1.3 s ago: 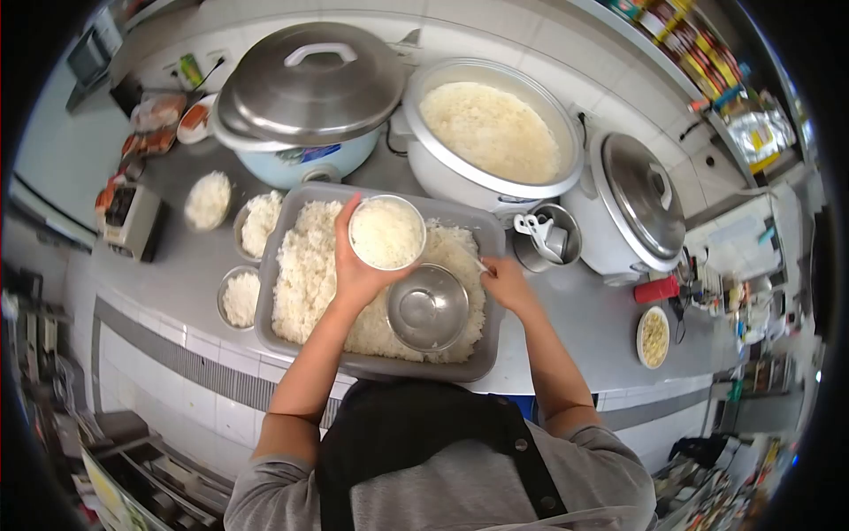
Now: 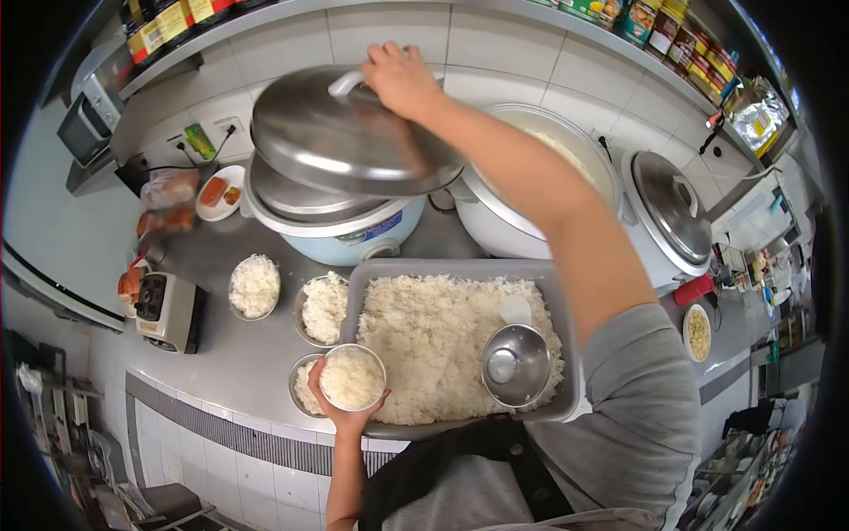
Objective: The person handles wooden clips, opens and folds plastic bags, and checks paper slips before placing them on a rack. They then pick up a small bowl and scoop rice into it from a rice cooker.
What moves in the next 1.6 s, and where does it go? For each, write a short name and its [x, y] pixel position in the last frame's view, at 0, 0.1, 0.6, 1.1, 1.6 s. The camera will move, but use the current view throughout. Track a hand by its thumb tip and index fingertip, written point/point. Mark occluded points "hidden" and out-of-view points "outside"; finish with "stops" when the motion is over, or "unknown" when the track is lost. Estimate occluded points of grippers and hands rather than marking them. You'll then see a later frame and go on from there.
small metal bowl of rice: [352, 378] [355, 373] [371, 365] [355, 374] [363, 382]
steel rice cooker lid with white handle: [356, 130] [386, 115] [542, 161] [539, 163] [554, 177]
left hand: [388, 391]/[320, 363] [391, 386]/[322, 357] [407, 384]/[339, 344] [393, 389]/[321, 358] [400, 398]/[327, 364]
right hand: [373, 83]/[374, 74] [407, 68]/[411, 57] [556, 128]/[559, 118] [556, 135]/[559, 125] [486, 261]/[466, 240]

